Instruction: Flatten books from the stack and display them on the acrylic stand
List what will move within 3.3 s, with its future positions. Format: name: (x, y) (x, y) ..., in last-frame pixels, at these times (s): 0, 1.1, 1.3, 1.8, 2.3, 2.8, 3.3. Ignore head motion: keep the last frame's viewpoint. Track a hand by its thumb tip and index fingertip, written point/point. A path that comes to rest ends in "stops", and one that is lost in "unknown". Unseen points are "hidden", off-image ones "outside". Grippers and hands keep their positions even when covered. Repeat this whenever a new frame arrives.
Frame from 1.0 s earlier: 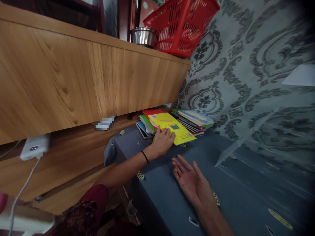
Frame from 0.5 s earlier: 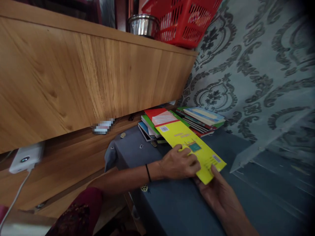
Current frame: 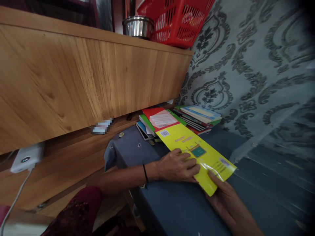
yellow math workbook: (194, 151) (242, 219) (247, 225) outside outside outside outside
left hand: (201, 182)/(195, 167) (193, 201)/(199, 194) (207, 220)/(208, 204) (245, 222)/(246, 204) (238, 205)/(238, 190) (243, 217)/(243, 204) (243, 218)/(244, 204)
right hand: (204, 170)/(201, 164) outside outside/(288, 227) outside/(311, 235) outside (250, 227)/(234, 202) outside

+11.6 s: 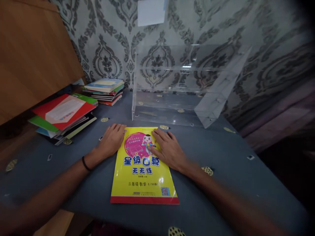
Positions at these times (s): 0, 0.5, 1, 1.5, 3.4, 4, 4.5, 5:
yellow math workbook: (143, 159) (144, 161) (143, 161) (130, 168) (132, 157) (130, 155) (130, 157) (129, 157)
left hand: (124, 132)/(126, 129) (134, 136)/(137, 134) (126, 136)/(128, 135) (126, 134)/(131, 127) (127, 136)/(133, 129) (133, 136)/(141, 128) stops
right hand: (148, 145)/(150, 134) (139, 140)/(139, 132) (142, 139)/(142, 130) (148, 148)/(149, 143) unknown

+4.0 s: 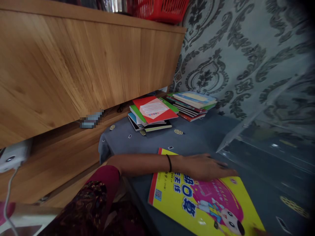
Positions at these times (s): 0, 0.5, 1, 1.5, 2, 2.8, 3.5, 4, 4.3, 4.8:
yellow math workbook: (199, 191) (197, 193) (195, 192) (192, 192) (194, 196) outside outside outside outside outside
left hand: (221, 176)/(237, 174) (214, 173)/(238, 175) (216, 173)/(237, 177) (211, 171)/(240, 180) (213, 168)/(220, 169) (204, 183)/(203, 179) (212, 185)/(211, 179) (234, 199)/(226, 193) (231, 196)/(226, 192) (235, 199)/(227, 195)

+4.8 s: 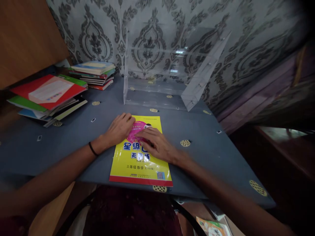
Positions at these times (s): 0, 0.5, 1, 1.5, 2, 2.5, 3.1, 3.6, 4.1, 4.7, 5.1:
yellow math workbook: (142, 147) (141, 147) (141, 147) (142, 148) (142, 147) (140, 146) (141, 147) (126, 143) stops
left hand: (133, 124)/(132, 125) (133, 124)/(133, 125) (123, 120)/(126, 111) (122, 121)/(126, 111) (134, 121)/(137, 117) (154, 137)/(165, 135) (166, 191)/(168, 164) (137, 131)/(140, 129) (130, 123)/(130, 121) stops
right hand: (139, 141)/(132, 137) (159, 123)/(152, 120) (139, 123)/(134, 123) (142, 121)/(138, 123) (164, 122)/(157, 122) (165, 122)/(158, 113) (157, 125)/(152, 121) (149, 122)/(143, 121) (137, 114)/(129, 112) (141, 115)/(134, 114) (150, 120)/(144, 120)

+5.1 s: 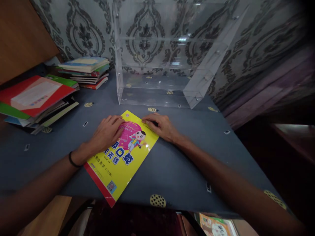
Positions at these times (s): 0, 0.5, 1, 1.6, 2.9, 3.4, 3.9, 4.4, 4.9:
yellow math workbook: (121, 151) (121, 150) (120, 150) (122, 151) (120, 151) (125, 147) (127, 150) (132, 149) (134, 151)
left hand: (125, 127)/(126, 123) (125, 127)/(126, 123) (124, 128)/(125, 124) (124, 128)/(125, 124) (120, 127)/(121, 126) (119, 120)/(118, 124) (115, 116)/(113, 116) (117, 117)/(120, 118) (118, 120)/(128, 116)
right hand: (147, 122)/(141, 122) (157, 127)/(150, 126) (157, 134)/(151, 134) (145, 152)/(136, 151) (106, 205)/(99, 199) (146, 192)/(135, 190) (163, 174)/(153, 173) (170, 145)/(161, 145) (162, 138)/(150, 137)

